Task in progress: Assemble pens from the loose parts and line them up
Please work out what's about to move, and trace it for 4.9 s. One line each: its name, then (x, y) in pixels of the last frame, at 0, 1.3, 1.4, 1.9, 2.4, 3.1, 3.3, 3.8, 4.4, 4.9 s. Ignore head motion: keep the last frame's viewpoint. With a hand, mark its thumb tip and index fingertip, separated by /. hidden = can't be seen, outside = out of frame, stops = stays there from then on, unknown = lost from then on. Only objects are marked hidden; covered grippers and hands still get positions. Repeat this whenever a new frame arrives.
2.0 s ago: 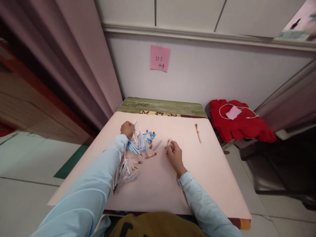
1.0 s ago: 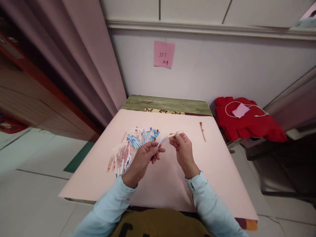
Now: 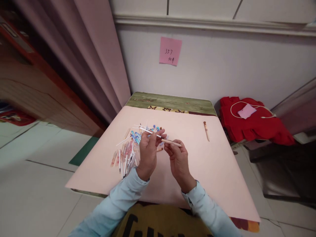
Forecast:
pale pink pen barrel: (171, 142) (174, 143) (174, 143) (166, 148) (177, 140) (181, 145) stops
left hand: (157, 132)/(155, 134) (155, 132)/(154, 133) (156, 132)/(154, 134) (166, 136)/(162, 136) (155, 135)/(157, 136) (140, 141)/(140, 143) (134, 141)/(134, 141) (127, 143)/(127, 144) (129, 136)/(125, 136) (129, 137)/(126, 139)
right hand: (172, 142)/(174, 143) (174, 143)/(175, 143) (173, 143)/(175, 143) (164, 149)/(164, 148) (177, 145)/(178, 145) (190, 143)/(188, 147) (186, 144)/(186, 147) (182, 149)/(183, 150) (166, 153)/(167, 156) (167, 152)/(167, 155)

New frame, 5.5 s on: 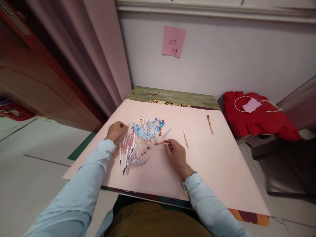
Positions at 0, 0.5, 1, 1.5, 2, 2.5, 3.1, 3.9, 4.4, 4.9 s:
peach patterned pen tube: hidden (128, 126) (130, 132) (143, 134) (157, 136) (171, 138) (169, 147) (168, 166) (168, 150) (167, 150)
peach pen insert with brown end: (160, 143) (159, 145) (163, 141) (167, 139) (173, 141) hidden hidden hidden hidden hidden
left hand: (127, 127)/(125, 128) (126, 131)/(125, 129) (132, 132)/(131, 132) (141, 136)/(144, 132) (175, 143)/(174, 144) (177, 141)/(175, 139) (171, 151)/(169, 143) (168, 163)/(171, 161) (168, 145)/(171, 141) (165, 147)/(168, 146)
right hand: (166, 145)/(166, 142) (163, 145)/(162, 143) (166, 144)/(164, 144) (170, 141)/(171, 138) (175, 138)/(174, 137) (183, 137)/(180, 134) (179, 136)/(177, 135) (166, 135)/(166, 133) (170, 131)/(170, 129) (160, 136)/(161, 136)

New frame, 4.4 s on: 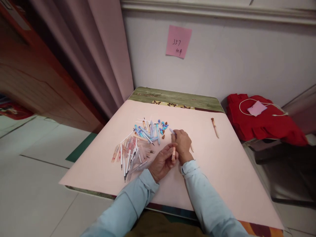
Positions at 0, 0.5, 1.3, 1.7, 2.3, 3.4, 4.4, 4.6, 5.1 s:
peach patterned pen tube: (174, 155) (172, 155) (168, 147) (171, 151) (171, 154) (174, 157) (138, 141) (138, 139) (154, 136)
left hand: (174, 150)/(177, 145) (171, 152)/(173, 151) (168, 145)/(170, 143) (171, 147)/(175, 146) (173, 158)/(173, 155) (175, 162)/(177, 160) (139, 144)/(139, 142) (139, 142)/(139, 140) (153, 135)/(154, 134)
right hand: (174, 134)/(174, 132) (164, 139)/(164, 139) (174, 137)/(175, 135) (172, 140)/(171, 138) (171, 140)/(168, 137) (179, 135)/(183, 129) (164, 131)/(162, 133) (159, 133)/(159, 135) (167, 134)/(166, 135)

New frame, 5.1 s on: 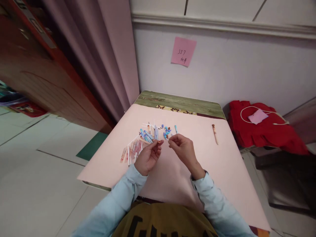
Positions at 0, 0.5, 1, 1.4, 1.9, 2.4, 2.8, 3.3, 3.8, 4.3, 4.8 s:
peach patterned pen tube: (159, 142) (162, 146) (163, 150) (162, 152) (161, 150) (167, 145) (169, 152) (173, 160) (169, 151) (171, 155) (172, 154)
left hand: (157, 141)/(159, 141) (164, 144)/(163, 145) (161, 149)/(162, 149) (160, 151)/(160, 151) (160, 148)/(160, 148) (164, 144)/(165, 144) (168, 148)/(168, 148) (174, 157)/(174, 158) (167, 149)/(169, 149) (170, 152)/(171, 153) (171, 153)/(171, 154)
right hand: (170, 141)/(169, 142) (168, 147)/(166, 147) (172, 130)/(171, 132) (165, 125)/(166, 125) (171, 123)/(170, 125) (175, 145)/(175, 144) (174, 151)/(172, 151) (177, 159)/(177, 160) (185, 147)/(184, 150) (175, 155)/(174, 155) (181, 152)/(182, 154)

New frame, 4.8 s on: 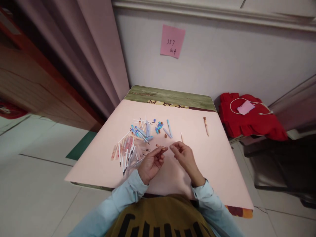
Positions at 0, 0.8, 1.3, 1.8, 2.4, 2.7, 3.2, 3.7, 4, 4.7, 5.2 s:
pale pink pen barrel: (182, 138) (175, 144) (168, 147) (166, 145) (163, 145) (165, 147) (165, 147) stops
peach patterned pen tube: (163, 149) (160, 149) (159, 148) (153, 143) (152, 143) (148, 144) (146, 145) (146, 146) (150, 142) (161, 146) (159, 144)
left hand: (162, 148)/(162, 148) (159, 146)/(160, 147) (159, 147)/(160, 147) (152, 143)/(153, 141) (151, 143)/(153, 140) (147, 143)/(149, 141) (145, 145)/(147, 143) (145, 145)/(146, 144) (149, 142)/(150, 141) (161, 145)/(161, 146) (157, 144)/(157, 144)
right hand: (172, 146)/(173, 148) (178, 147)/(180, 151) (172, 149)/(174, 151) (171, 150)/(172, 150) (172, 150)/(171, 147) (173, 150)/(172, 150) (154, 130)/(153, 132) (153, 129)/(154, 130) (161, 138)/(161, 138) (166, 147)/(164, 146) (174, 146)/(175, 145)

